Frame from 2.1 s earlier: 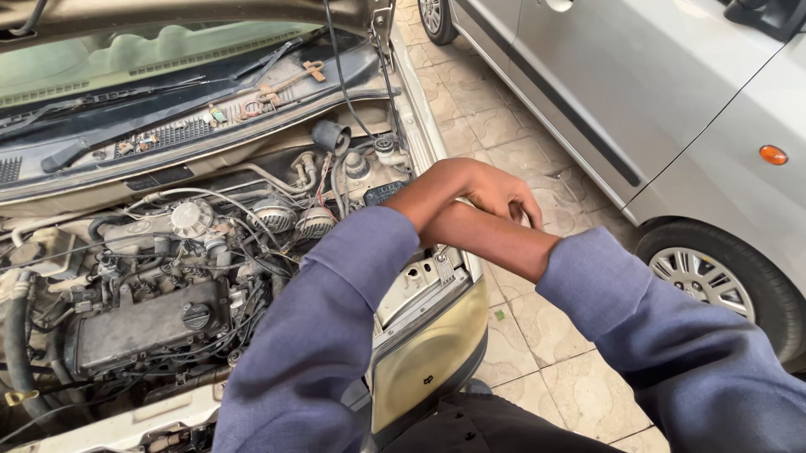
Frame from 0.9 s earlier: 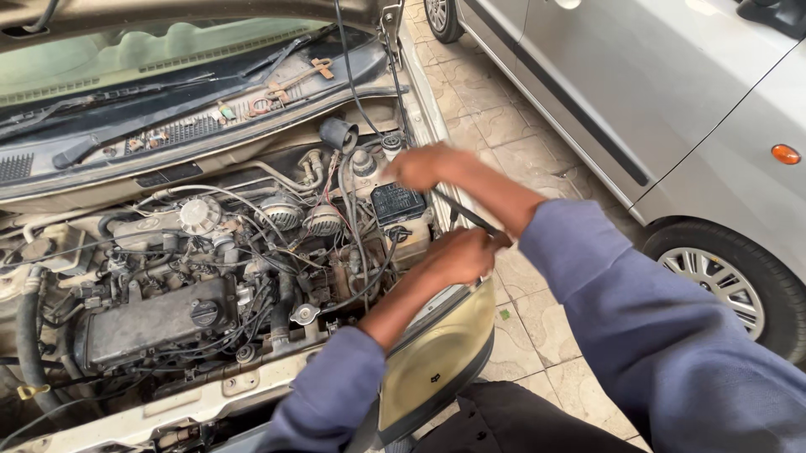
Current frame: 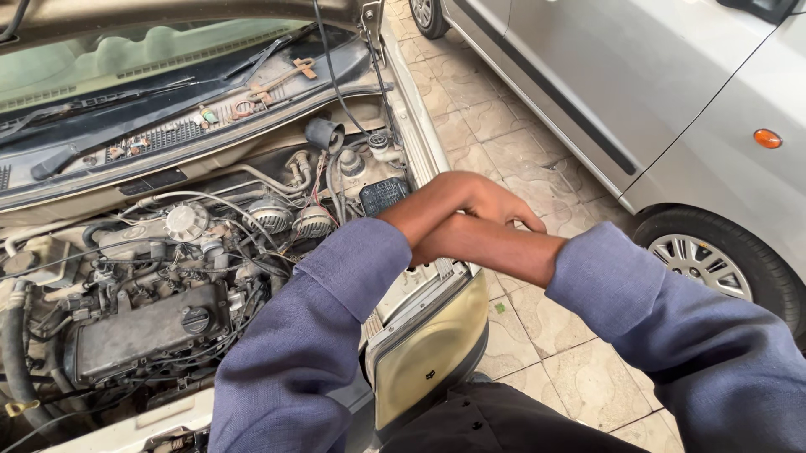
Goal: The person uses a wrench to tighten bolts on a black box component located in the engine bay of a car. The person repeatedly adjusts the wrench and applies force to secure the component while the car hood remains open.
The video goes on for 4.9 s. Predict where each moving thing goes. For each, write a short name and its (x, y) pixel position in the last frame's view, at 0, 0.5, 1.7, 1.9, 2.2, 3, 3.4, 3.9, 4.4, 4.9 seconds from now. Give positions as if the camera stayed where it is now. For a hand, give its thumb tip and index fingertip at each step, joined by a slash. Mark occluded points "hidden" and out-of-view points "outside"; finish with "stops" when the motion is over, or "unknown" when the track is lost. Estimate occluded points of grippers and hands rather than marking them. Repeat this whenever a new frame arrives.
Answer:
black T-handle socket wrench: (441, 192) (438, 184) (446, 226) (461, 213) (484, 193) (451, 203) (477, 235) (484, 224) (428, 198) (452, 199)
left hand: (497, 248)/(539, 241) (422, 153)/(399, 156) (423, 118)/(438, 120) (510, 189)/(563, 150) (495, 193)/(519, 182) (480, 233)/(498, 253) (487, 342)/(509, 339) (515, 238)/(548, 216) (415, 170)/(394, 174) (486, 256)/(467, 241)
right hand: (393, 261)/(383, 261) (449, 248)/(417, 223) (384, 213)/(377, 223) (381, 230)/(374, 232) (388, 238)/(384, 235) (396, 155)/(393, 130) (383, 244)/(368, 248) (388, 257)/(387, 248) (432, 259)/(399, 256) (407, 149)/(390, 143)

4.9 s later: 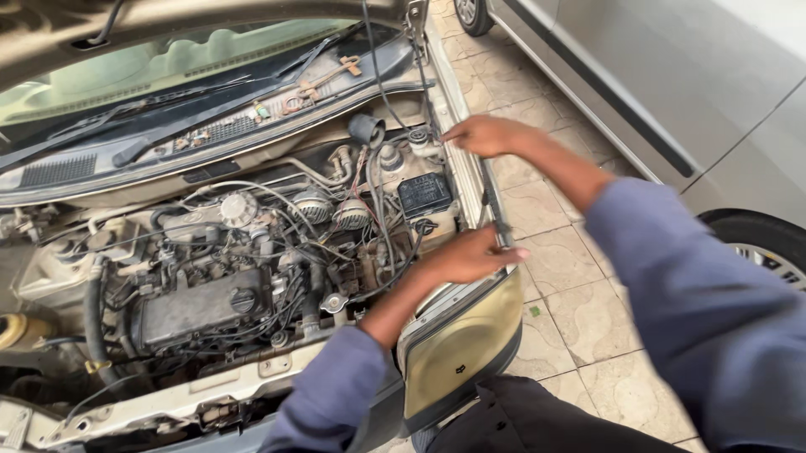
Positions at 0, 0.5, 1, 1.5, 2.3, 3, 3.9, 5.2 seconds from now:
black T-handle socket wrench: (490, 196) (489, 265) (508, 208) (473, 177) (468, 181) (495, 177) (509, 205) (487, 172)
left hand: (523, 255)/(503, 239) (553, 147)/(573, 155) (526, 211)/(548, 213) (437, 175)/(430, 196) (546, 200)/(560, 211) (509, 163)/(506, 159) (523, 224)/(545, 209) (452, 177)/(438, 188)
right hand: (446, 145)/(430, 139) (409, 260)/(396, 276) (425, 267)/(420, 269) (507, 165)/(474, 140) (429, 234)/(405, 248) (467, 250)/(449, 244) (445, 176)/(435, 168) (521, 160)/(499, 138)

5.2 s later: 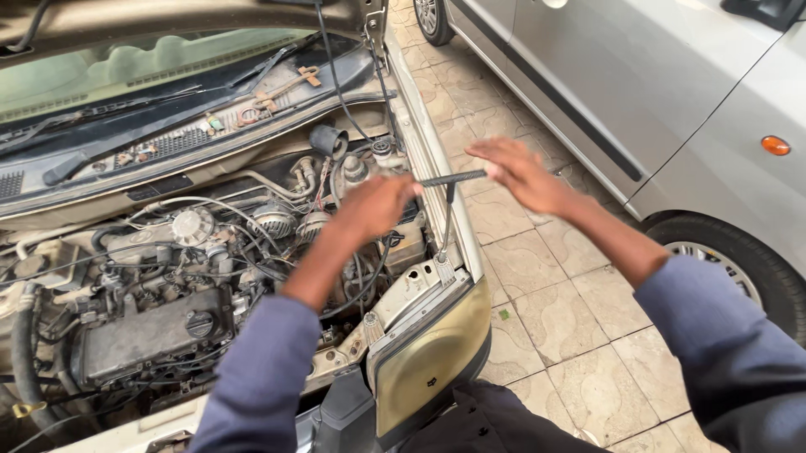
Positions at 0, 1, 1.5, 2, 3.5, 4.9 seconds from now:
black T-handle socket wrench: (451, 182) (444, 194) (441, 199) (465, 205) (469, 203) (434, 205)
left hand: (417, 188)/(404, 198) (477, 182)/(460, 178) (413, 202)/(406, 221) (479, 310)/(493, 284) (501, 247)/(501, 247) (409, 174)/(400, 192)
right hand: (484, 170)/(462, 149) (421, 251)/(416, 259) (456, 180)/(432, 151) (420, 189)/(395, 185) (392, 159)/(388, 131) (439, 225)/(406, 218)

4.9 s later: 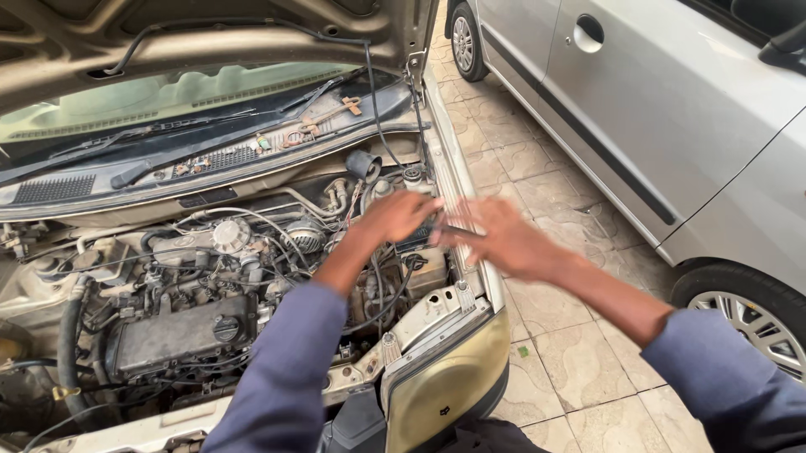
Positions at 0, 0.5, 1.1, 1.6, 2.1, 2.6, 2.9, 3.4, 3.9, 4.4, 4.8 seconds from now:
black T-handle socket wrench: (458, 233) (482, 235) (465, 225) (451, 217) (484, 233) (482, 270) (483, 254) (485, 226) (492, 241) (455, 233) (488, 227)
left hand: (437, 201)/(426, 218) (566, 286)/(564, 274) (559, 242)/(585, 211) (466, 192)/(453, 190) (507, 326)/(531, 292) (539, 179)/(552, 173) (538, 258)/(550, 257) (496, 217)/(506, 190) (498, 291)/(468, 306) (491, 209)/(514, 219) (404, 285)/(423, 290)
right hand: (463, 253)/(430, 243) (434, 220)/(426, 210) (424, 267)/(416, 261) (451, 307)/(412, 291) (450, 186)/(438, 169) (425, 250)/(408, 247) (426, 281)/(416, 278) (457, 319)/(435, 298) (476, 194)/(459, 184) (399, 292)/(398, 301) (431, 277)/(444, 273)

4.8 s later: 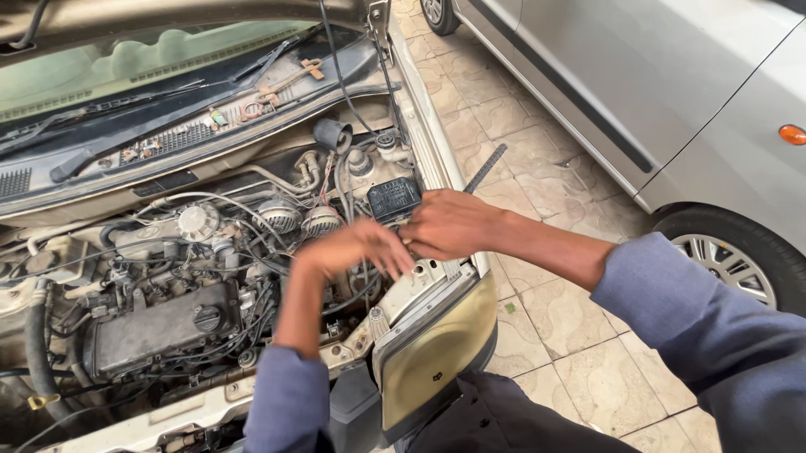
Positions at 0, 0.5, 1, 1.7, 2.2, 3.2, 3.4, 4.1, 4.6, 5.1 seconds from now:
black T-handle socket wrench: (469, 190) (460, 193) (445, 194) (483, 212) (501, 226) (459, 198) (469, 196) (450, 190) (434, 186) (449, 208)
left hand: (388, 257)/(407, 260) (479, 176)/(479, 168) (424, 238)/(420, 231) (502, 170)/(512, 144) (493, 179)/(544, 192) (457, 240)/(432, 252) (512, 241)/(491, 239) (495, 194)/(495, 189) (406, 179)/(420, 166) (469, 252)/(441, 252)
right hand: (414, 247)/(427, 241) (417, 272)/(415, 258) (455, 149)/(437, 145) (411, 252)/(419, 250) (421, 269)/(415, 274) (449, 136)/(447, 142) (410, 163)/(434, 167) (431, 277)/(428, 267) (470, 215)/(433, 189) (412, 180)/(409, 167)

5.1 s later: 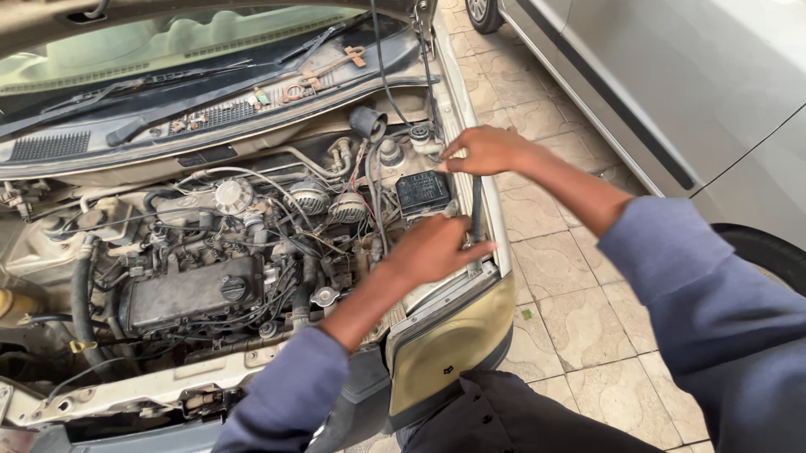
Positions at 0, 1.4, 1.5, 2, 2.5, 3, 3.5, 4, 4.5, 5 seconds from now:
black T-handle socket wrench: (476, 205) (485, 203) (498, 204) (506, 211) (515, 218) (475, 198) (463, 188) (497, 188) (501, 189) (453, 190)
left hand: (493, 250)/(464, 248) (476, 237)/(479, 236) (503, 267)/(491, 258) (515, 199)/(553, 196) (535, 224)/(561, 216) (438, 214)/(436, 222) (515, 152)/(533, 172) (456, 316)/(473, 316) (474, 172)/(514, 177) (422, 214)/(424, 203)
right hand: (442, 174)/(440, 162) (480, 153)/(475, 142) (468, 165)/(461, 151) (429, 254)/(428, 250) (435, 274)/(425, 264) (493, 172)/(471, 142) (389, 246)/(382, 226) (435, 257)/(414, 242) (449, 255)/(454, 242) (478, 166)/(457, 152)

